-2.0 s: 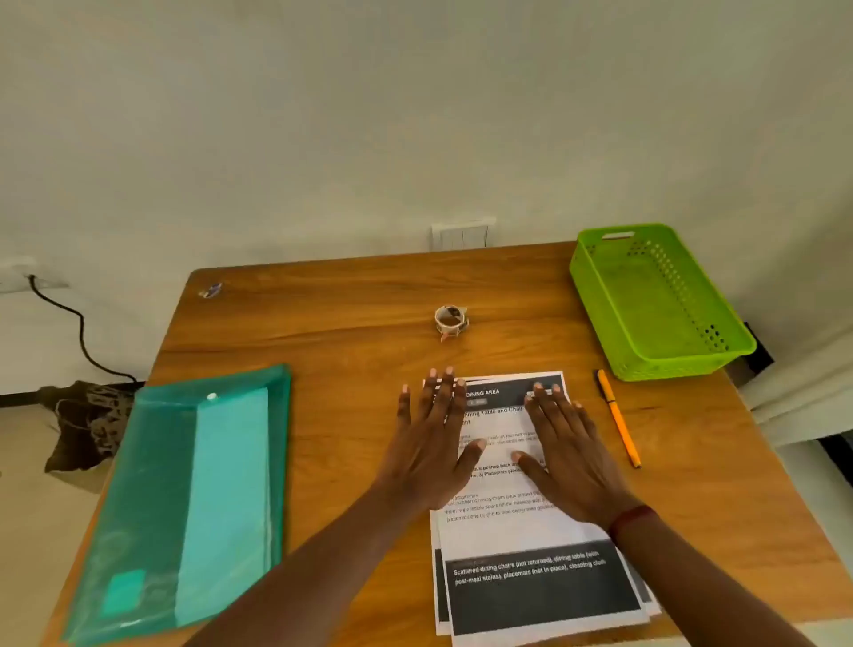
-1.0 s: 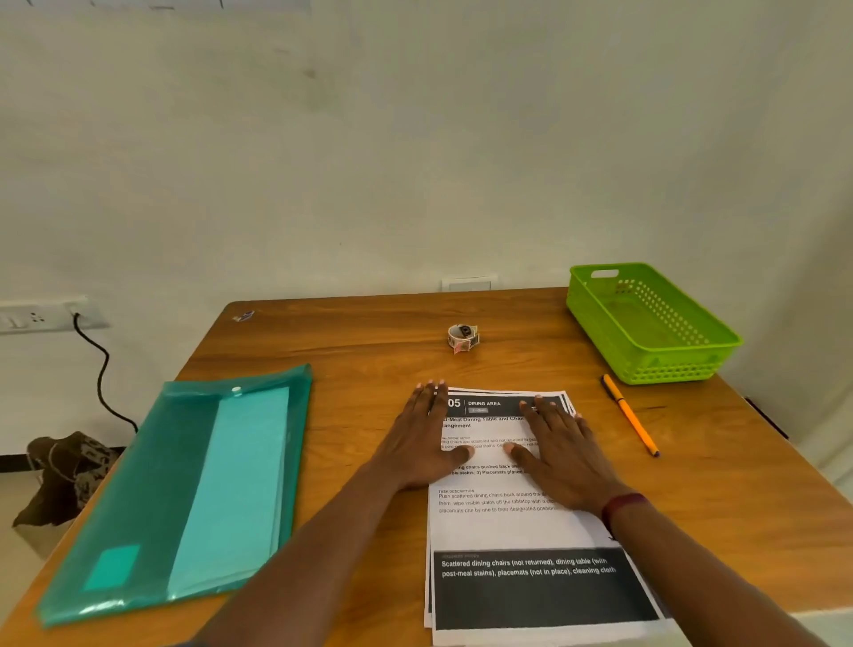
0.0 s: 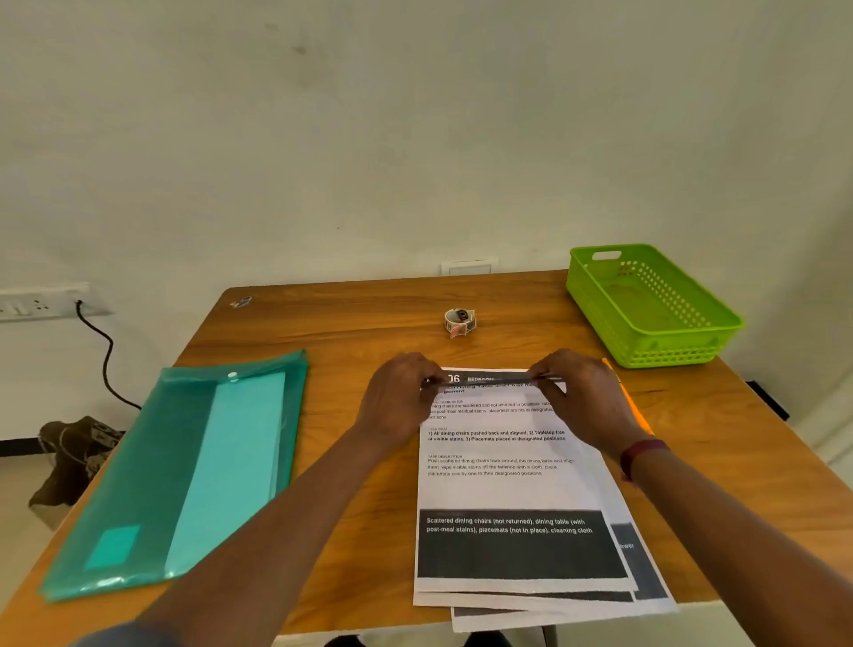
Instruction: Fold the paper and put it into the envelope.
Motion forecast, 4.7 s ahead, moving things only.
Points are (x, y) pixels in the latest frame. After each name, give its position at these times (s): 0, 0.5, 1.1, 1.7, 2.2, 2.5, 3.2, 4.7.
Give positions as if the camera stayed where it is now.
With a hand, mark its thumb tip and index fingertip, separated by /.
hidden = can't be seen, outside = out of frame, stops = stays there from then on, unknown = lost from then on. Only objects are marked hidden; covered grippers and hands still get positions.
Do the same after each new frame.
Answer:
printed paper sheet: (513, 474) (511, 521) (504, 509) (511, 502) (515, 496) (511, 499) (507, 480) (493, 476)
left hand: (439, 383)/(446, 378) (452, 442)/(458, 420) (467, 450)/(457, 408) (466, 445)/(452, 405) (468, 456)/(461, 402) (466, 454)/(465, 405) (443, 434)/(452, 426) (479, 474)/(451, 418)
right hand: (539, 381)/(529, 374) (540, 448)/(526, 419) (486, 467)/(490, 411) (533, 441)/(527, 403) (527, 440)/(520, 386) (525, 439)/(520, 401) (540, 438)/(535, 426) (520, 476)/(517, 421)

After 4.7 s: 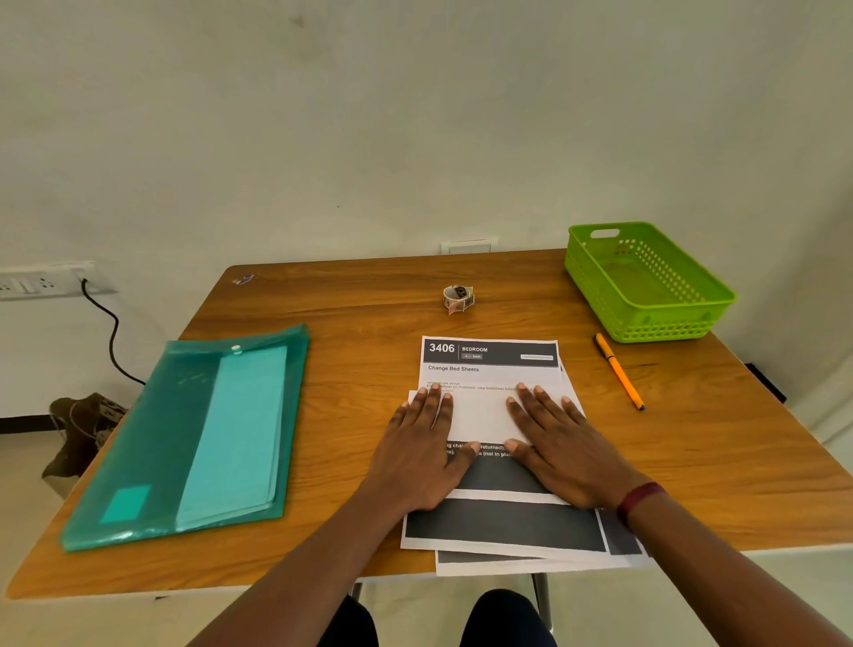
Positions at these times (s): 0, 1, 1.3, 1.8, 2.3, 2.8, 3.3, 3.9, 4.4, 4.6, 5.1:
printed paper sheet: (488, 444) (496, 447) (496, 448) (495, 440) (490, 439) (480, 442) (484, 441) (482, 445) (455, 430) stops
left hand: (474, 441)/(447, 389) (454, 433)/(438, 383) (454, 434)/(441, 393) (440, 406)/(441, 392) (428, 420)/(437, 412) (448, 467)/(448, 419) (473, 473)/(468, 416) (472, 468)/(447, 406) (403, 412)/(378, 357) (329, 402)/(298, 355) (191, 407)/(146, 390)
right hand: (513, 442)/(511, 392) (516, 444)/(513, 385) (514, 445)/(514, 381) (535, 412)/(535, 387) (537, 428)/(534, 418) (518, 472)/(512, 421) (469, 478)/(474, 414) (495, 470)/(505, 409) (473, 446)/(477, 387) (432, 427)/(433, 373) (309, 408)/(311, 364)

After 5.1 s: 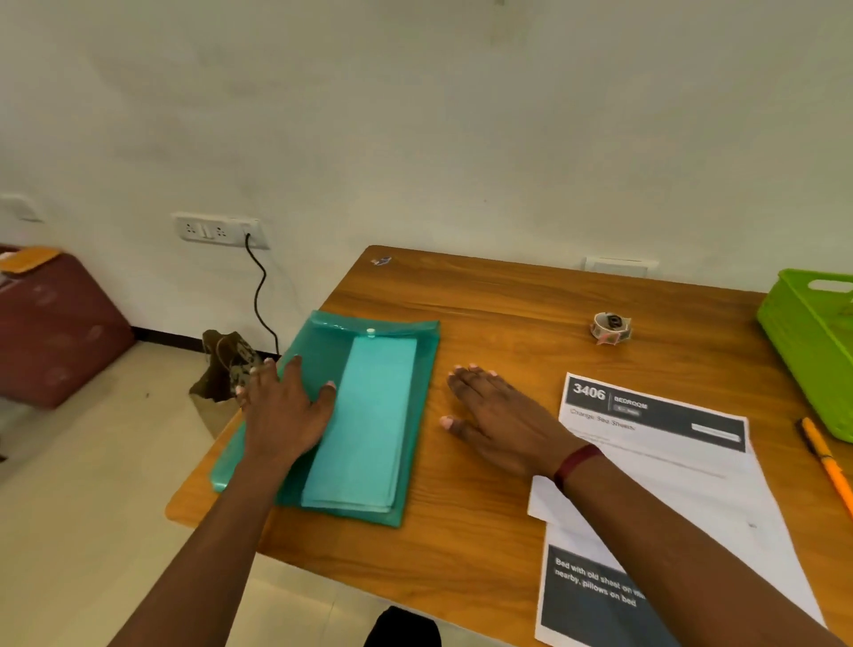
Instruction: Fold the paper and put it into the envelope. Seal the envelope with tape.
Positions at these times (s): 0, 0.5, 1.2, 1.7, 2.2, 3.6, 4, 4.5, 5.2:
white envelope: hidden hidden (364, 415) (365, 413) (365, 397) (327, 273) (374, 278) (427, 353) (484, 378)
left hand: (328, 382)/(293, 355) (317, 395)/(283, 376) (297, 382)/(274, 361) (298, 378)/(274, 355) (302, 377)/(277, 352) (290, 376)/(295, 361) (302, 379)/(287, 352) (302, 379)/(289, 355) (466, 358)/(452, 343)
right hand: (445, 421)/(449, 370) (382, 378)/(383, 362) (393, 320)/(388, 325) (395, 343)/(392, 343) (383, 325)/(389, 321) (395, 244)/(366, 222) (464, 240)/(456, 230) (524, 362)/(526, 354) (536, 453)/(544, 446)

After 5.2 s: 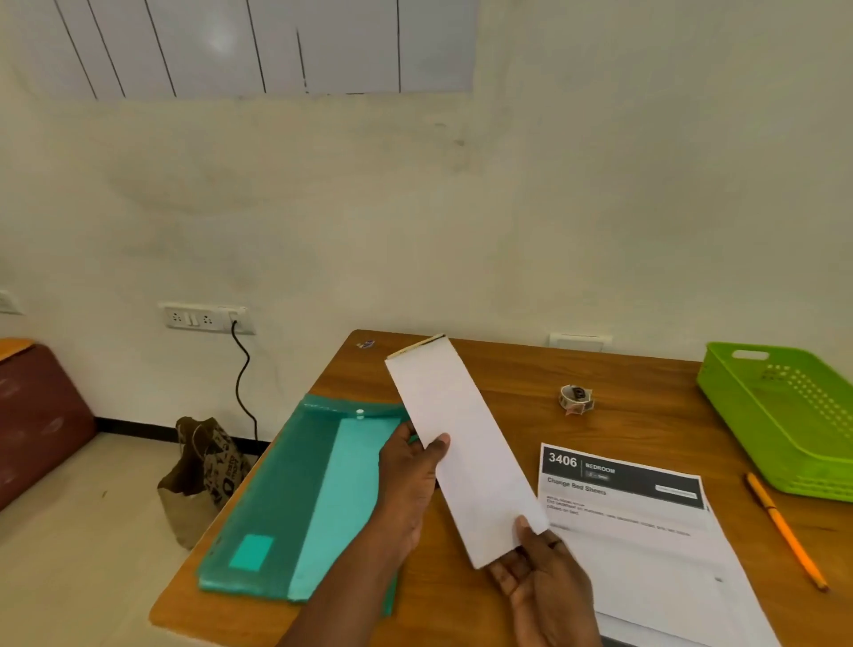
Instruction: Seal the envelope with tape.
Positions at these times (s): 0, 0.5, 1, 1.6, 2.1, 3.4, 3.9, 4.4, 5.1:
printed paper sheet: (640, 587) (640, 587) (640, 587) (640, 587) (640, 587) (650, 545) (725, 514) (690, 528) (692, 556)
white envelope: (467, 451) (506, 482) (519, 498) (553, 480) (549, 458) (504, 479) (503, 469) (494, 472) (509, 495)
left hand: (449, 434)/(436, 420) (499, 456)/(513, 434) (507, 470)/(528, 442) (583, 543)/(588, 425) (536, 505)/(543, 413) (492, 524)/(476, 430) (497, 521)/(477, 426) (488, 520)/(479, 425) (496, 543)/(505, 441)
right hand: (519, 521)/(526, 514) (590, 448)/(607, 410) (621, 507)/(602, 484) (604, 494)/(597, 461) (624, 460)/(616, 446) (657, 558)/(652, 512) (779, 512)/(764, 495) (735, 510)/(717, 494) (705, 509)/(683, 498)

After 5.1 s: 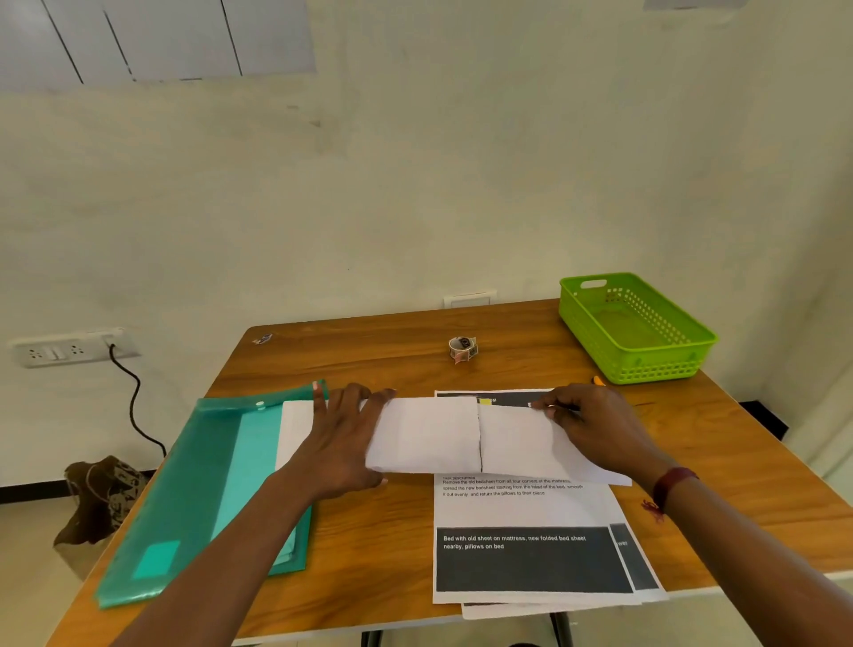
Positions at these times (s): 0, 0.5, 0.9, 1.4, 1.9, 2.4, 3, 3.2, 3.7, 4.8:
printed paper sheet: (536, 443) (530, 413) (541, 416) (548, 424) hidden hidden hidden hidden hidden hidden
white envelope: (389, 435) (396, 435) (415, 442) (445, 445) (478, 444) (475, 448) (476, 425) (478, 432) (492, 401) (494, 376)
left hand: (394, 481)/(390, 393) (409, 478)/(389, 396) (432, 480)/(405, 403) (461, 480)/(435, 396) (492, 482)/(470, 390) (499, 483)/(465, 397) (516, 426)/(468, 380) (495, 368)/(481, 374) (498, 304)/(501, 316) (408, 350)/(421, 356)
right hand: (548, 407)/(533, 403) (590, 418)/(600, 397) (579, 433)/(584, 409) (569, 431)/(551, 421) (557, 439)/(546, 430) (559, 436)/(571, 411) (543, 377)/(546, 366) (537, 361)/(542, 350) (529, 307)/(530, 299) (527, 381)/(520, 375)

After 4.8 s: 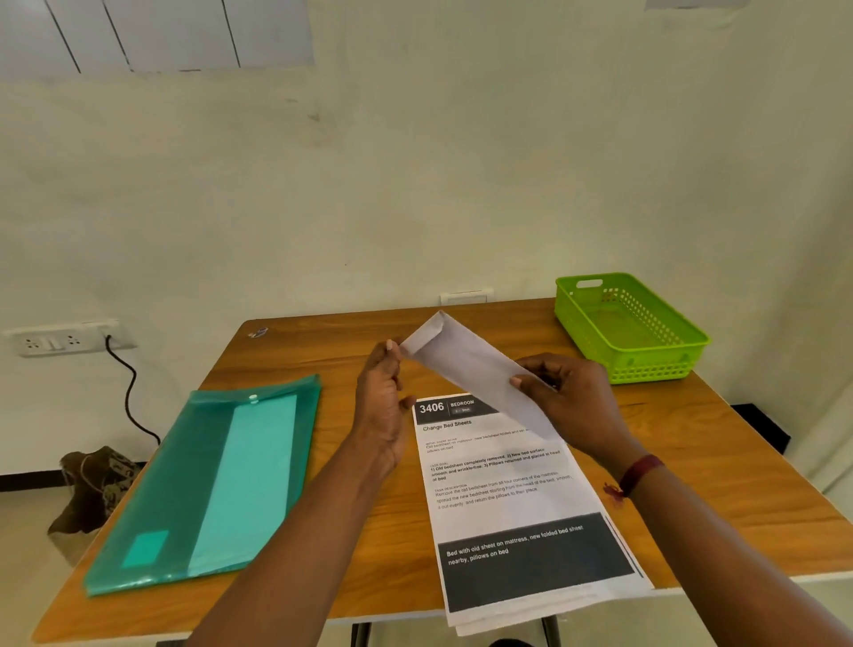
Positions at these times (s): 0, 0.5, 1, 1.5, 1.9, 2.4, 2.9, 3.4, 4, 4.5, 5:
white envelope: (482, 374) (486, 407) (465, 450) (448, 452) (458, 454) stops
left hand: (399, 346)/(411, 352) (400, 409)/(380, 400) (382, 440)/(368, 432) (425, 445)/(420, 419) (434, 454)/(427, 420) (437, 454)/(424, 417) (441, 451)/(427, 416) (440, 453)/(427, 419) (451, 377)/(443, 359) (458, 354)/(460, 330) (473, 362)/(463, 337)
right hand: (516, 379)/(509, 373) (503, 428)/(487, 413) (474, 483)/(461, 460) (455, 454)/(452, 428) (445, 457)/(450, 418) (459, 457)/(478, 410) (462, 455)/(482, 410) (461, 456)/(481, 411) (481, 447)/(489, 444) (484, 431)/(483, 454) (486, 435)/(490, 440)

